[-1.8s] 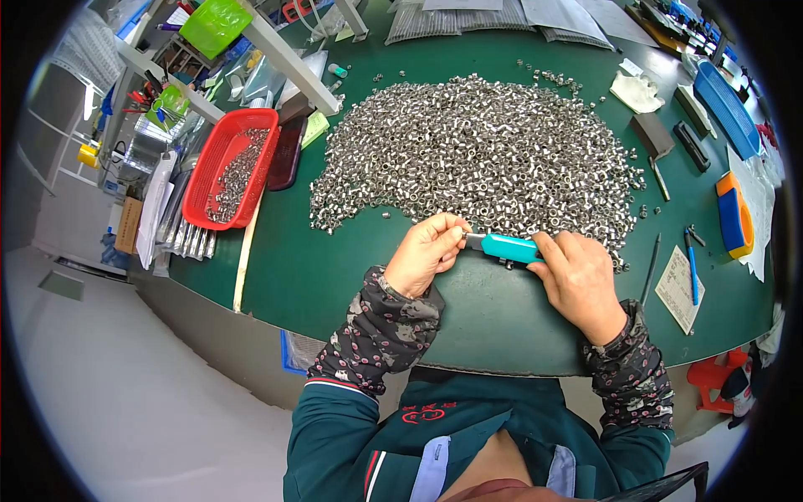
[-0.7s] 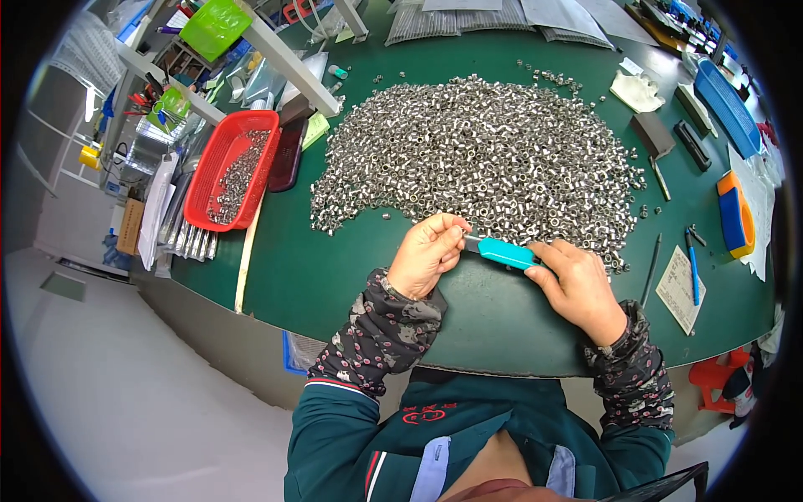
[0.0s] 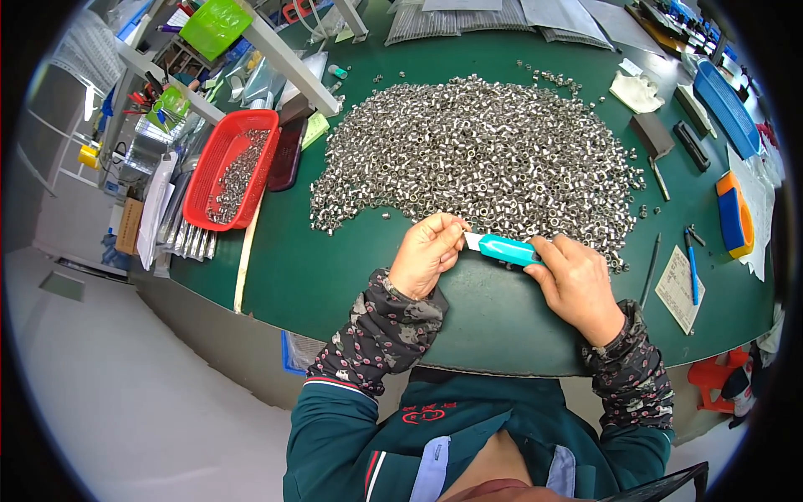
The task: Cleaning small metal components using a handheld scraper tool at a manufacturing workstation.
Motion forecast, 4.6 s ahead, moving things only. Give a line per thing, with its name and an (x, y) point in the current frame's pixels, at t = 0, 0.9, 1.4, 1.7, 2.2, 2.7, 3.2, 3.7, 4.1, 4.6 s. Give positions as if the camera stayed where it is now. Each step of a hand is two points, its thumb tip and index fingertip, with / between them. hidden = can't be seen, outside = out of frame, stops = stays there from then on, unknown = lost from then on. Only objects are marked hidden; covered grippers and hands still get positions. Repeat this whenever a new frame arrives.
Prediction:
small metal ring: (463, 233) (462, 235) (462, 236) (460, 239) (463, 255) (466, 265) (470, 271) (468, 242) (463, 232) (465, 234)
left hand: (455, 224)/(464, 228) (456, 224)/(463, 231) (458, 223)/(460, 236) (457, 224)/(458, 241) (462, 241)/(459, 259) (470, 252)/(465, 269) (475, 257)/(465, 276) (463, 234)/(469, 245) (457, 228)/(463, 223) (461, 232)/(465, 228)

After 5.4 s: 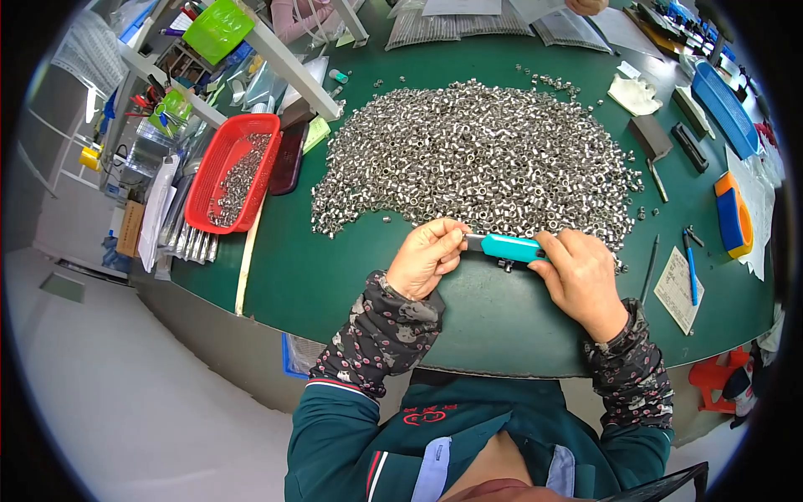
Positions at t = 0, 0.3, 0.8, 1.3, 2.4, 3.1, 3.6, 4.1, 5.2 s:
teal utility knife: (522, 250) (517, 266) (525, 254) (537, 238) (520, 252) (512, 261) (513, 258) hidden (511, 269)
small metal ring: (464, 237) (455, 230) (434, 219) hidden hidden hidden hidden hidden hidden
small metal ring: hidden hidden hidden (467, 236) (450, 220) (457, 229) (458, 234) (457, 234) (450, 220)
left hand: (455, 229)/(465, 232) (445, 218)/(458, 231) (426, 211)/(437, 220) (463, 241)/(462, 234) (442, 219)/(452, 215) (448, 224)/(456, 221) (449, 224)/(458, 227) (450, 223)/(456, 234) (441, 217)/(452, 213)
right hand: (538, 267)/(544, 243) (540, 278)/(544, 251) (547, 270)/(550, 243) (556, 258)/(563, 230) (537, 278)/(539, 243) (527, 284)/(524, 249) (531, 278)/(525, 245) unknown

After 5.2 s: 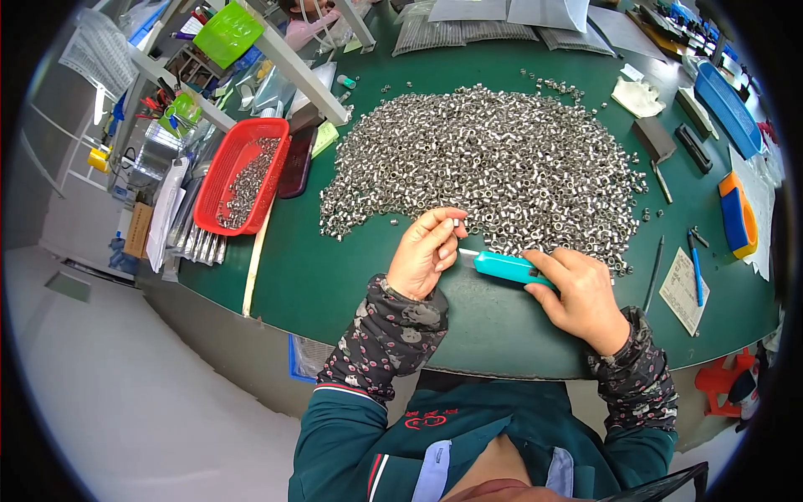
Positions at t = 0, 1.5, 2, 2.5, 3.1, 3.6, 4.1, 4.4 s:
small metal ring: (455, 222) (464, 235) (464, 236) (464, 237) (464, 238) (462, 243) (462, 255) (465, 261)
left hand: (447, 219)/(458, 215) (458, 228)/(467, 230) (457, 228)/(465, 231) (458, 226)/(464, 233) (457, 225)/(464, 237) (457, 226)/(458, 244) (461, 237)/(460, 255) (466, 246)/(462, 263)

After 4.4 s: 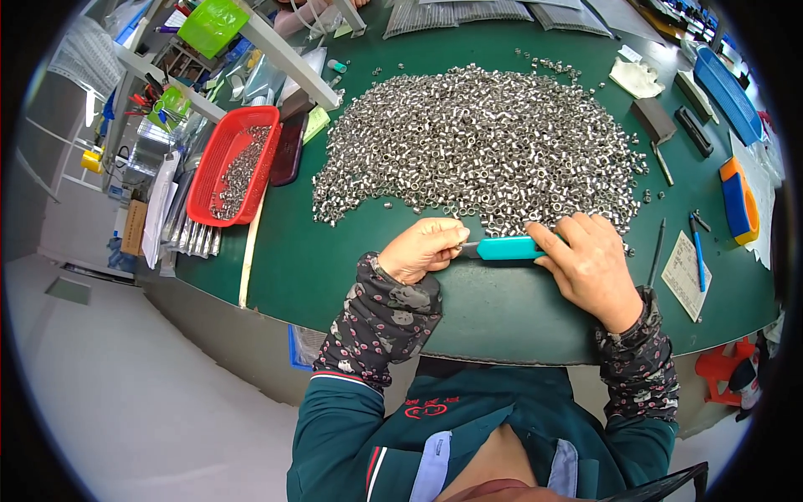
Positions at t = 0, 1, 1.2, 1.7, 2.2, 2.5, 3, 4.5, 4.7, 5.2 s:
teal utility knife: (518, 248) (521, 240) (524, 236) (518, 241) (517, 242) (518, 241) (518, 238) (509, 290) (517, 261) (523, 243)
small metal ring: (462, 243) (469, 242) (470, 242) (460, 217) (460, 219) (461, 220) (462, 220) (453, 208) stops
right hand: (546, 263)/(536, 229) (561, 247)/(539, 220) (563, 246)/(545, 217) (538, 260)/(538, 234) (535, 260)/(535, 237) (535, 260)/(536, 234) (539, 259)/(541, 230) (533, 295)/(529, 271) (536, 279)/(537, 255) (540, 262)/(545, 235)

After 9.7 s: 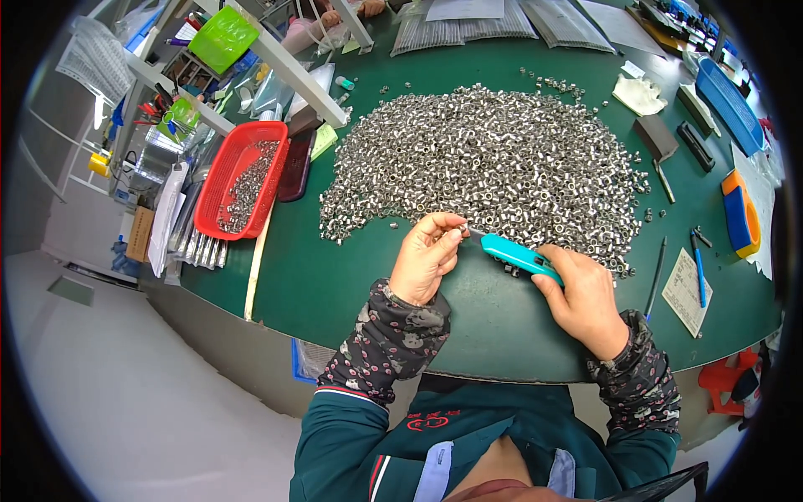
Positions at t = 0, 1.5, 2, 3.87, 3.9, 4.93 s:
right hand: (540, 279)/(545, 255) (539, 279)/(544, 257) (538, 280)/(542, 261) (548, 269)/(555, 242) (548, 270)/(554, 243) (538, 280)/(541, 256)

